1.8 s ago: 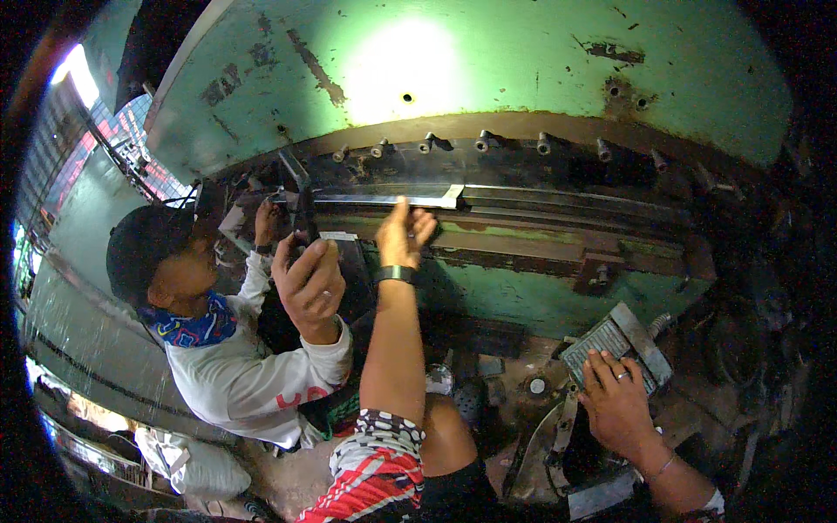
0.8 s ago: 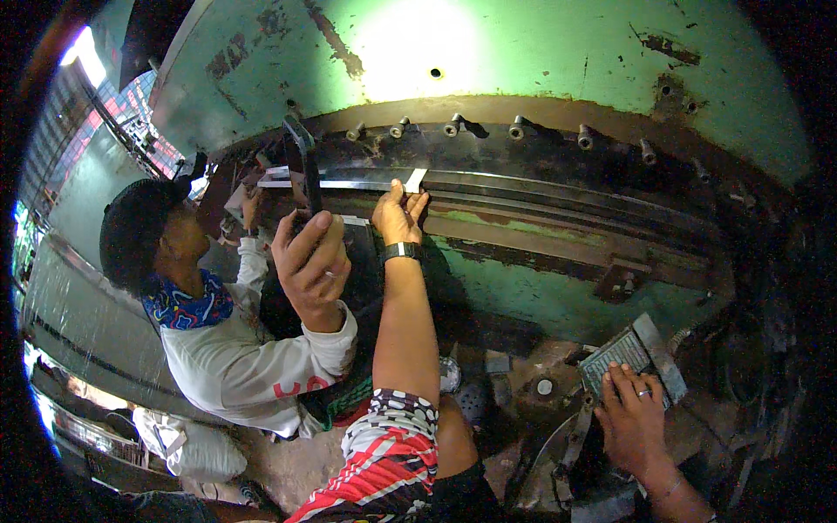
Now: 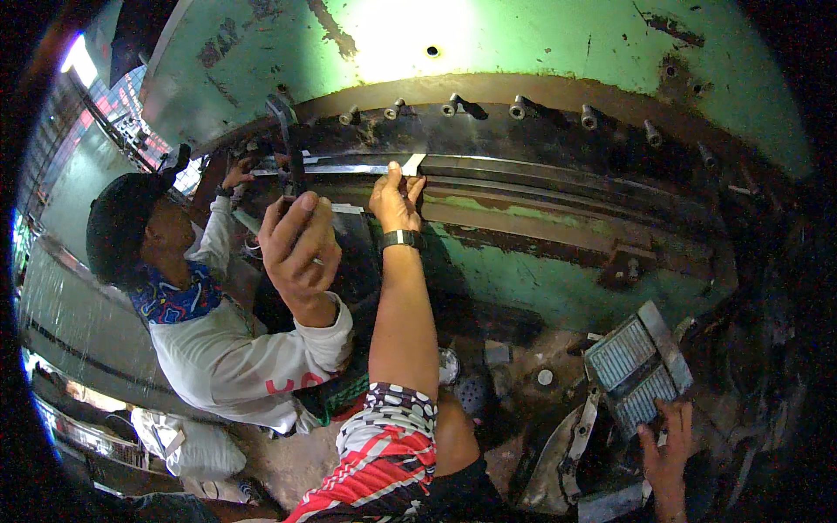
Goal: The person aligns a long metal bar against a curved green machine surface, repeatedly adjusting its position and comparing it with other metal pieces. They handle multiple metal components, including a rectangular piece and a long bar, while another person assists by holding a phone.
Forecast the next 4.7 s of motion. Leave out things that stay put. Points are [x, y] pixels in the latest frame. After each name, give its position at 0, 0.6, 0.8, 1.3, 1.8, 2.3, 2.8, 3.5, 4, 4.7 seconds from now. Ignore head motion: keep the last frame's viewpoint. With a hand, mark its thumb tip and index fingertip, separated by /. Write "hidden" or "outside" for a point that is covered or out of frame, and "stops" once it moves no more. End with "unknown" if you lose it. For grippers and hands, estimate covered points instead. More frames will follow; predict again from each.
long bent metal channel bar: [327, 169] [326, 168] [324, 168] [327, 166] [332, 166] [340, 166] [339, 164] [345, 164] [349, 164] [326, 162]
left hand: [392, 162]/[396, 172] [394, 160]/[397, 169] [392, 161]/[395, 170] [394, 161]/[396, 165] [393, 160]/[396, 171] [393, 160]/[397, 171] [393, 160]/[396, 170] [394, 160]/[397, 168] [386, 163]/[397, 169] [616, 354]/[599, 323]
right hand: [640, 437]/[661, 407] [638, 429]/[660, 412] [636, 426]/[655, 431] [634, 427]/[655, 440] [634, 425]/[655, 438] [635, 424]/[655, 440] [634, 423]/[654, 440] [636, 423]/[655, 438] [641, 422]/[654, 438] [653, 403]/[672, 385]

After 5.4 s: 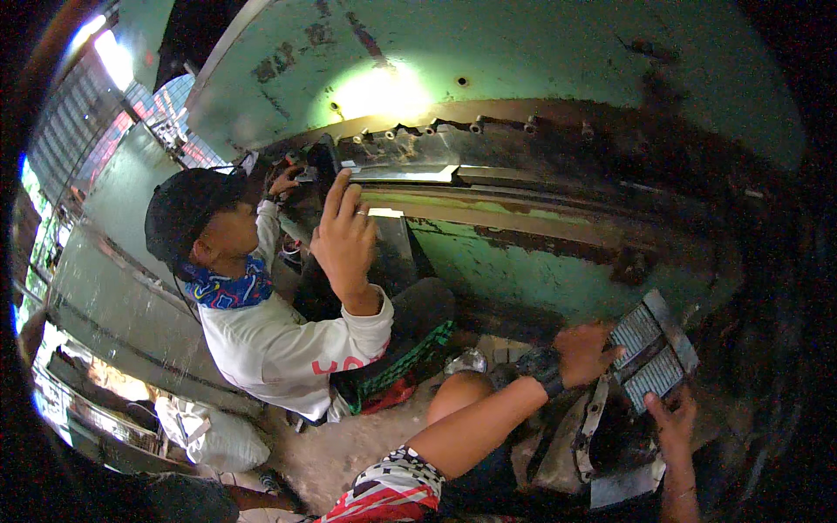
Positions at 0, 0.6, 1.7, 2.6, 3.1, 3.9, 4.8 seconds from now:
left hand: [617, 357]/[603, 334] [617, 353]/[605, 329] [597, 346]/[598, 325] [571, 278]/[559, 262] [544, 249]/[526, 233] [499, 236]/[488, 229] [566, 273]/[565, 269]
right hand: [650, 404]/[666, 388] [650, 400]/[663, 378] [605, 398]/[612, 371] [613, 387]/[617, 361] [612, 389]/[618, 363] [612, 382]/[616, 358] [611, 384]/[617, 356]

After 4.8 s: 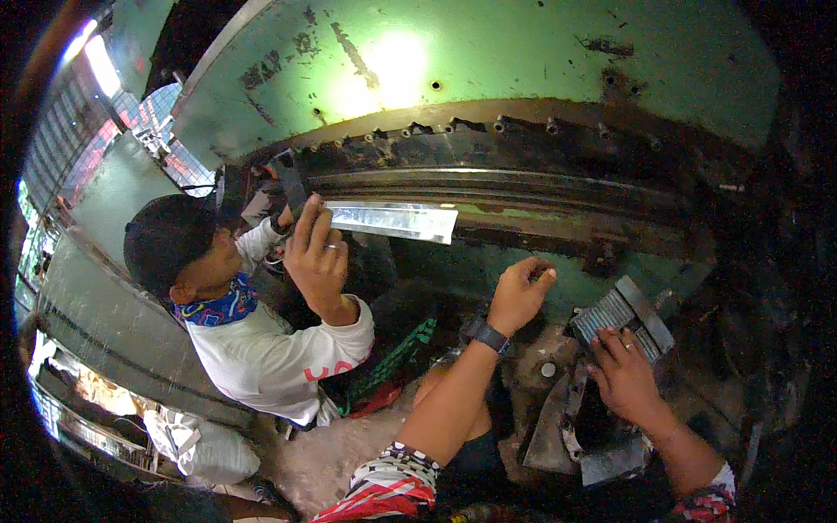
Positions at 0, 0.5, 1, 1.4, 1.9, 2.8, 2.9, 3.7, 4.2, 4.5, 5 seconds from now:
long bent metal channel bar: [366, 220] [451, 234] [453, 238] [457, 282] [451, 279] [511, 323] [509, 327] [542, 349] [543, 356] [545, 360] [542, 374]
short bent rectangular metal piece: [612, 462] [612, 462] [612, 462] [600, 460] [672, 393] [606, 369] [587, 373] [575, 368] [572, 369] [571, 376] [565, 396]
left hand: [545, 267]/[544, 263] [479, 241]/[457, 195] [464, 256]/[465, 217] [492, 272]/[498, 228] [434, 249]/[376, 260] [523, 321]/[496, 296] [525, 326]/[503, 304] [551, 361]/[545, 318] [552, 362]/[549, 319] [554, 366]/[552, 321] [558, 392]/[549, 338]
right hand: [596, 372]/[600, 345] [641, 337]/[646, 306] [621, 451]/[633, 404] [605, 482]/[608, 433] [647, 436]/[672, 374] [578, 417]/[609, 327] [555, 415]/[586, 321] [549, 413]/[576, 321] [547, 416]/[572, 321] [546, 419]/[571, 326] [545, 439]/[565, 343]

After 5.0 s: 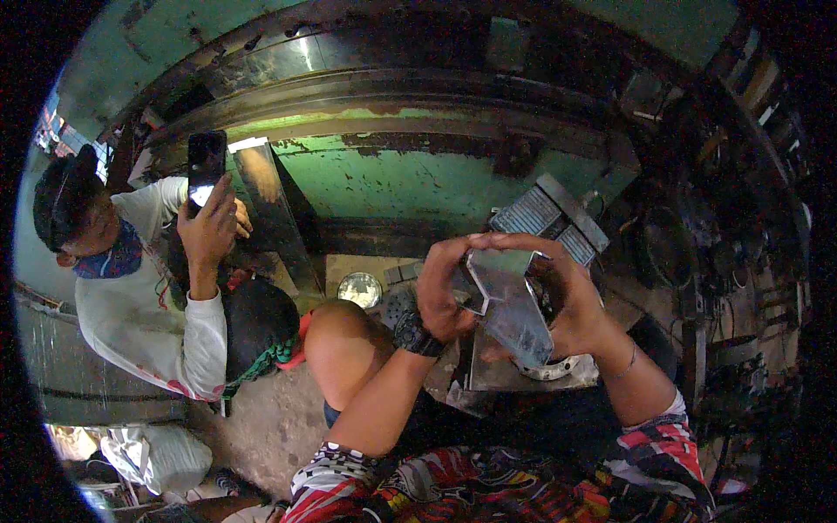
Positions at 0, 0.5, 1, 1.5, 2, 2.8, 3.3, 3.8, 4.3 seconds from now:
long bent metal channel bar: [468, 286] [462, 305] [461, 306] [462, 307] [458, 306] [464, 312] [463, 316] [473, 303] [444, 266]
short bent rectangular metal piece: [513, 305] [505, 329] [504, 329] [507, 322] [500, 327] [503, 333] [502, 334] [513, 301] [450, 348]
left hand: [491, 305]/[470, 245] [482, 316]/[461, 260] [491, 319]/[461, 251] [480, 321]/[459, 262] [480, 317]/[456, 260] [495, 326]/[465, 258] [493, 327]/[467, 258] [495, 304]/[476, 247] [465, 312]/[457, 266]
right hand: [494, 361]/[497, 242] [495, 364]/[494, 262] [492, 366]/[493, 259] [494, 366]/[493, 255] [493, 367]/[488, 257] [492, 367]/[492, 261] [495, 366]/[491, 265] [496, 335]/[499, 239] [465, 379]/[454, 281]

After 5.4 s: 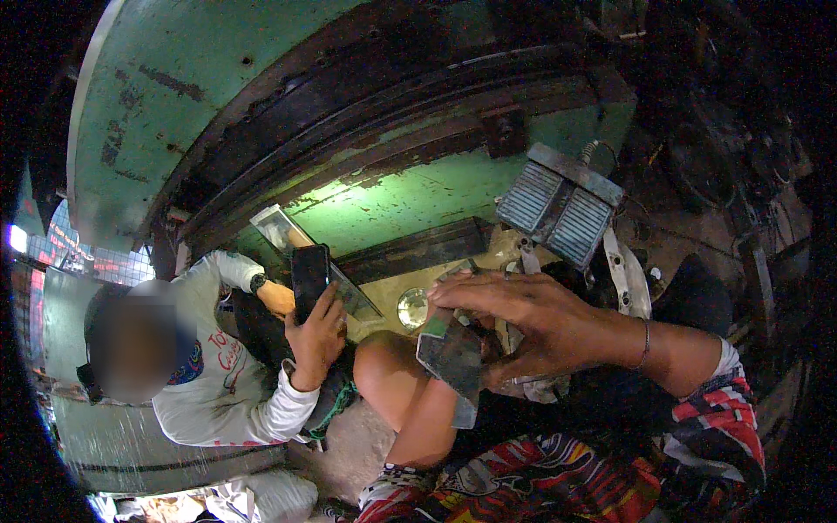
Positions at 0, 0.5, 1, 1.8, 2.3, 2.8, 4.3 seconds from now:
long bent metal channel bar: [459, 271] [461, 271] [456, 297] [356, 205] [254, 191] [295, 173] [415, 257]
short bent rectangular metal piece: [452, 361] [456, 362] [543, 201] [551, 166] [545, 175] [504, 223] [591, 293]
left hand: [493, 317]/[468, 276] [493, 315]/[466, 273] [475, 284]/[447, 262] [390, 202]/[374, 173] [103, 109]/[179, 55] [82, 100]/[158, 36] [360, 234]/[364, 220]
right hand: [482, 387]/[439, 298] [484, 389]/[440, 299] [514, 289]/[528, 173] [539, 225]/[548, 150] [563, 195]/[527, 164] [511, 248]/[492, 207] [612, 332]/[612, 239]

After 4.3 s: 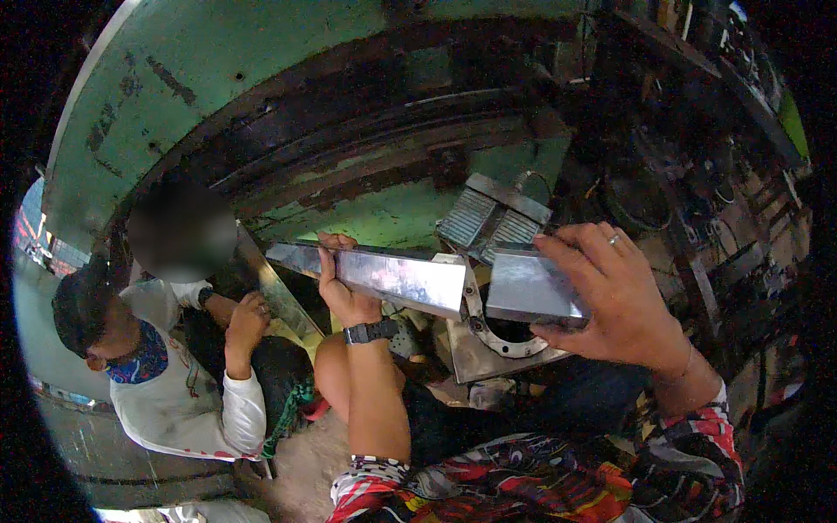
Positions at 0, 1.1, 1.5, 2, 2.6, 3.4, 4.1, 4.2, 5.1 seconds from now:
short bent rectangular metal piece: [534, 286] [517, 285] [516, 280] [519, 280] [515, 282] stops
right hand: [556, 322]/[548, 238] [539, 317]/[520, 239] [539, 312]/[519, 235] [540, 314]/[522, 239] [537, 316]/[516, 240] [537, 310]/[518, 236] stops

